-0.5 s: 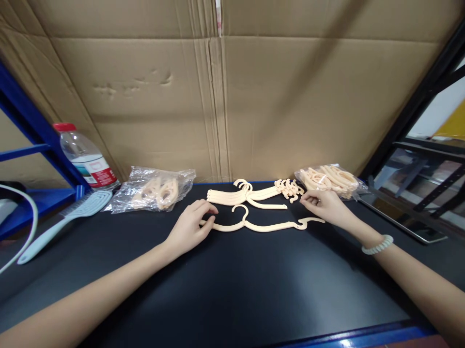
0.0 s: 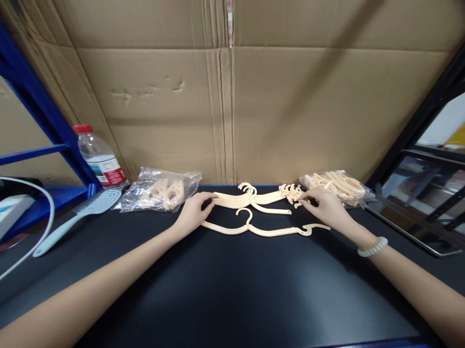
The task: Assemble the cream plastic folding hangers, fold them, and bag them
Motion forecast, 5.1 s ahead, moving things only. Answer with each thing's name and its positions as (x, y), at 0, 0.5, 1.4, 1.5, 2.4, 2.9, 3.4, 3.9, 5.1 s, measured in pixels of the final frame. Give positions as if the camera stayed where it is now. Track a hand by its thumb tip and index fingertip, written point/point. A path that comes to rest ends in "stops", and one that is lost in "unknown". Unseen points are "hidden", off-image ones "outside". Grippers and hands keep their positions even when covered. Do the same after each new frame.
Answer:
left hand: (213, 203)/(218, 198) (213, 205)/(218, 200) (216, 208)/(218, 208) (215, 208)/(217, 208) (213, 208)/(211, 212) stops
right hand: (302, 200)/(300, 203) (293, 197)/(290, 200) (305, 177)/(303, 179) (307, 175)/(305, 177) (300, 198)/(299, 199) (296, 203)/(300, 205) (295, 208)/(303, 209) (297, 202)/(301, 205) (293, 207)/(301, 207)

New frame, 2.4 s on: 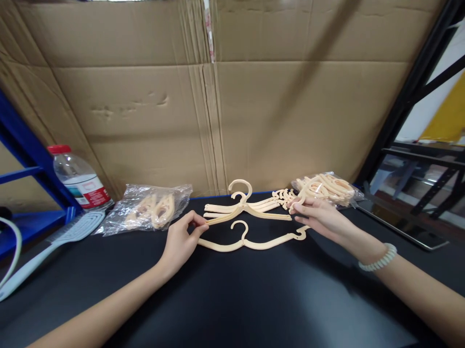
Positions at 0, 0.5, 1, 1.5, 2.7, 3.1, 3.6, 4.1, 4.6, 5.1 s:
cream plastic folding hanger: (251, 211) (251, 211) (253, 214) (251, 210) (253, 213) (251, 208) (245, 215) (244, 233) (252, 251) (253, 244)
left hand: (205, 224)/(204, 228) (205, 224)/(203, 228) (205, 225)/(203, 228) (205, 224)/(203, 228) (205, 226)/(203, 229) (213, 229)/(213, 224) (205, 231)/(208, 234) (197, 237)/(194, 246) (205, 249)/(202, 262) (205, 244)/(202, 256)
right hand: (293, 206)/(292, 206) (290, 211)/(294, 212) (289, 217)/(297, 216) (290, 210)/(295, 212) (286, 216)/(295, 215) (288, 211)/(295, 213) (291, 206)/(288, 204) (306, 215)/(304, 214) (307, 237)/(310, 236) (304, 231)/(307, 231)

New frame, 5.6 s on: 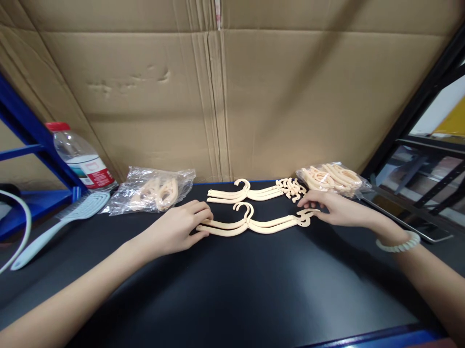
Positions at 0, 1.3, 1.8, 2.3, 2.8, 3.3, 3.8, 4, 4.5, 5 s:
cream plastic folding hanger: hidden (252, 196) (252, 196) (252, 196) (254, 194) (255, 195) (252, 192) (248, 195) (249, 202) (250, 205)
left hand: (207, 228)/(212, 225) (205, 219)/(209, 217) (202, 213)/(207, 213) (205, 206)/(211, 201) (219, 202)/(223, 199) (224, 198)/(228, 198) (219, 197)/(226, 197) (216, 206)/(224, 204) (216, 212)/(224, 211) (216, 213)/(225, 212)
right hand: (308, 214)/(299, 210) (304, 193)/(299, 192) (307, 191)/(302, 192) (307, 189)/(302, 190) (298, 197)/(297, 201) (300, 189)/(297, 193) (321, 174)/(314, 175) (314, 181)/(308, 183) (297, 200)/(301, 192) (295, 201)/(293, 205)

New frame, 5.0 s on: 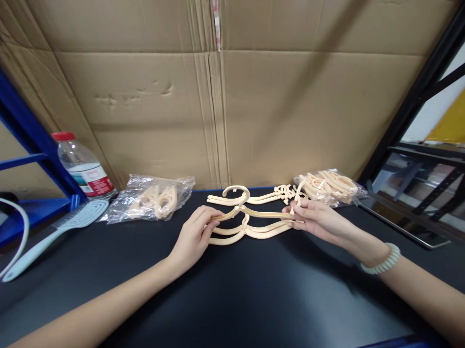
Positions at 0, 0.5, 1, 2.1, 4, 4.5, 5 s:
cream plastic folding hanger: (248, 212) (250, 214) (250, 212) (246, 218) (250, 233) stops
left hand: (215, 220)/(224, 219) (216, 220)/(225, 218) (217, 222)/(227, 219) (208, 227)/(207, 232) (206, 242)/(211, 241) (207, 243)/(208, 240) (205, 223)/(208, 220)
right hand: (292, 207)/(291, 211) (290, 211)/(294, 215) (287, 215)/(294, 212) (307, 204)/(303, 203) (385, 212)/(395, 207) (383, 211)/(390, 201) unknown

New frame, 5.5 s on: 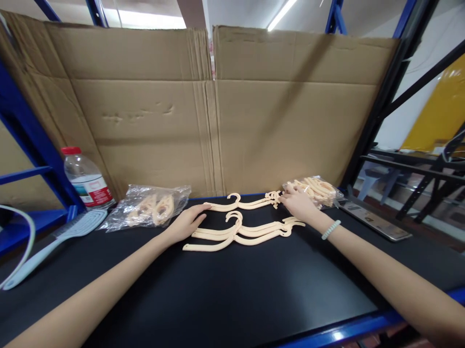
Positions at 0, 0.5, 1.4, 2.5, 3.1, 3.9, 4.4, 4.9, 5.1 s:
left hand: (206, 213)/(213, 206) (208, 211)/(211, 207) (211, 210)/(210, 205) (210, 211)/(210, 205) (207, 212)/(210, 205) (217, 210)/(221, 208) (223, 210)/(223, 210) (217, 211)/(218, 210) (218, 222)/(221, 218)
right hand: (284, 201)/(282, 203) (283, 201)/(283, 203) (283, 201)/(283, 202) (285, 194)/(283, 197) (289, 188)/(286, 189) (289, 193)/(291, 189) (287, 199)/(289, 191) (287, 201)/(291, 198) (283, 208)/(285, 207)

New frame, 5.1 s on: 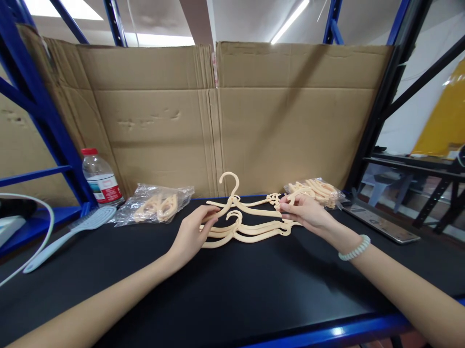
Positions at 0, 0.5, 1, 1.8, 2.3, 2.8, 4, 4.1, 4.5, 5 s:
cream plastic folding hanger: (240, 206) (241, 212) (242, 214) (243, 216) (244, 217) (242, 215) (234, 204) (235, 206) (243, 238) (245, 232)
left hand: (216, 217)/(220, 213) (216, 221)/(220, 219) (217, 222)/(221, 221) (216, 223)/(221, 222) (216, 224)/(221, 222) (216, 224)/(221, 223) (211, 220)/(217, 216) (208, 221)/(214, 218) (209, 244)/(211, 249) (212, 234)/(213, 240)
right hand: (280, 204)/(282, 205) (279, 213)/(282, 215) (279, 212)/(283, 214) (278, 215)/(283, 217) (274, 216)/(281, 215) (274, 216)/(284, 213) (288, 193)/(282, 195) (291, 194)/(287, 194) (299, 228)/(296, 227) (294, 226)/(294, 224)

